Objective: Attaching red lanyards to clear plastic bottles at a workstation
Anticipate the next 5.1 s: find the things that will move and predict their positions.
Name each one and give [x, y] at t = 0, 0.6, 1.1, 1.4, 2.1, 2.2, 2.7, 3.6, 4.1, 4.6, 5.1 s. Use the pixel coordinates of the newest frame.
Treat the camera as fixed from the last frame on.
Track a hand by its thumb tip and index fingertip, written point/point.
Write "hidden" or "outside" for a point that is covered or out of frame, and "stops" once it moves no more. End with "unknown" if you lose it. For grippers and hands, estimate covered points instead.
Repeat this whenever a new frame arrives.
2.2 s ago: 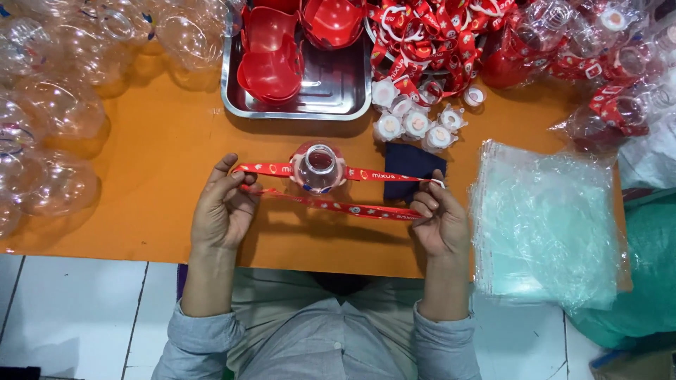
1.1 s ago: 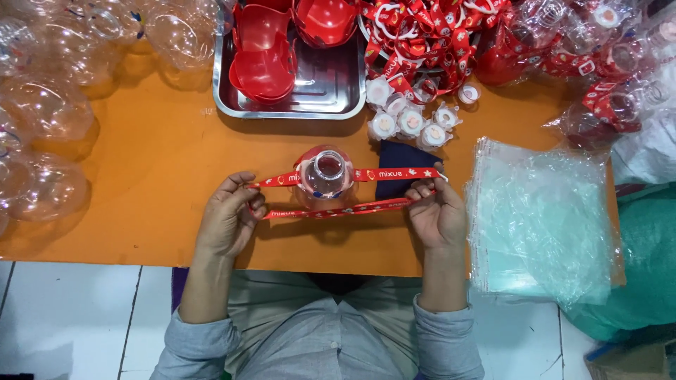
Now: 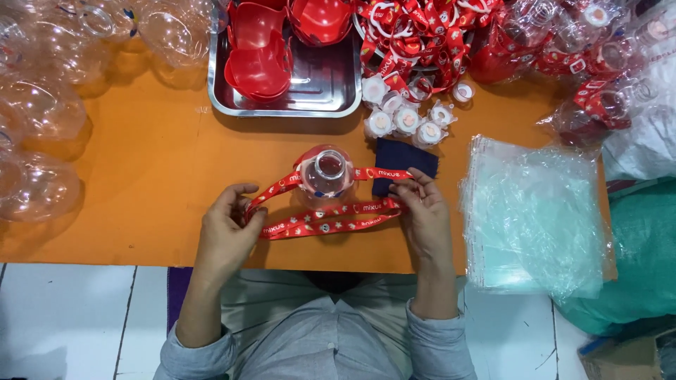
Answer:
red printed lanyard: [330, 220] [330, 212] [329, 210] [331, 202] [314, 220] [312, 220] [314, 219] [314, 207] [322, 197] [321, 191] [336, 185]
clear plastic bottle with red base: [325, 176] [325, 176] [325, 176] [325, 176] [325, 176] [325, 176] [325, 176] [315, 178] [324, 171] [316, 161] [326, 165]
left hand: [262, 213]/[257, 191] [238, 193]/[246, 193] [231, 190]/[233, 187] [246, 200]/[233, 194] [247, 194]/[242, 189] [245, 194]/[241, 189] [240, 184]/[232, 178] [228, 175]/[226, 159] [233, 171]/[240, 156] [227, 146]/[239, 139] [274, 114]/[288, 115]
right hand: [400, 190]/[411, 171] [422, 188]/[424, 180] [423, 182]/[425, 174] [427, 182]/[430, 175] [350, 221]/[355, 208] [347, 227]/[352, 214] [357, 230]/[359, 228] [395, 210]/[389, 201] [400, 198]/[397, 197] [409, 195]/[404, 193] [422, 174]/[423, 159]

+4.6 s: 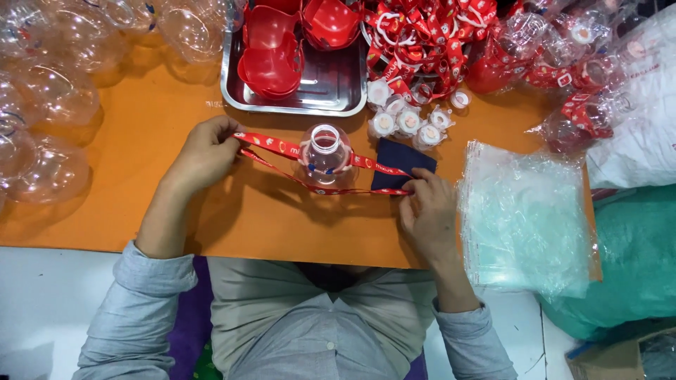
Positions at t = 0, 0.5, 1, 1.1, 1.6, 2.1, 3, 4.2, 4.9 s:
red printed lanyard: [325, 189] [340, 183] [334, 192] [335, 193] [331, 187] [332, 184] [331, 192] [299, 144] [294, 141]
left hand: [235, 142]/[247, 136] [283, 114]/[296, 115] [278, 132]/[290, 134] [273, 130]/[287, 130] [265, 138]/[270, 143] [256, 141]/[268, 138] [268, 170]/[259, 145] [251, 115]/[250, 111] [240, 132]/[242, 124]
right hand: [409, 196]/[405, 193] [422, 175]/[424, 161] [400, 174]/[390, 161] [401, 166]/[391, 155] [410, 164]/[390, 158] [424, 166]/[407, 163] [413, 192]/[412, 161] [407, 134]/[408, 122] [398, 164]/[396, 158]

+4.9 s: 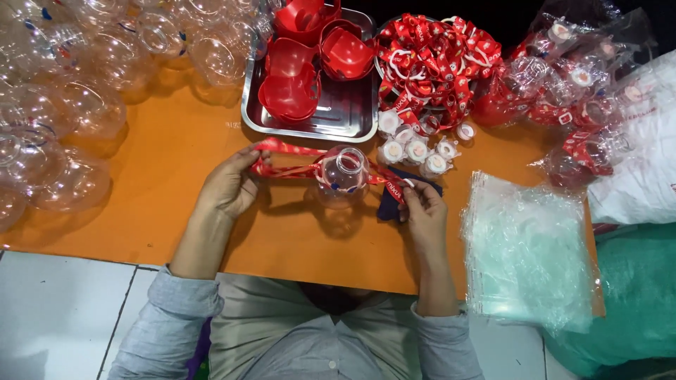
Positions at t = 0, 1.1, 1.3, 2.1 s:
red printed lanyard: [308, 164] [312, 171] [312, 174] [315, 185]
left hand: [258, 152]/[260, 145] [262, 184]/[264, 173] [268, 196]/[262, 188] [296, 222]/[289, 211]
right hand: [407, 191]/[405, 184] [412, 193]/[410, 187] [413, 205]/[413, 195] [357, 234]/[375, 209]

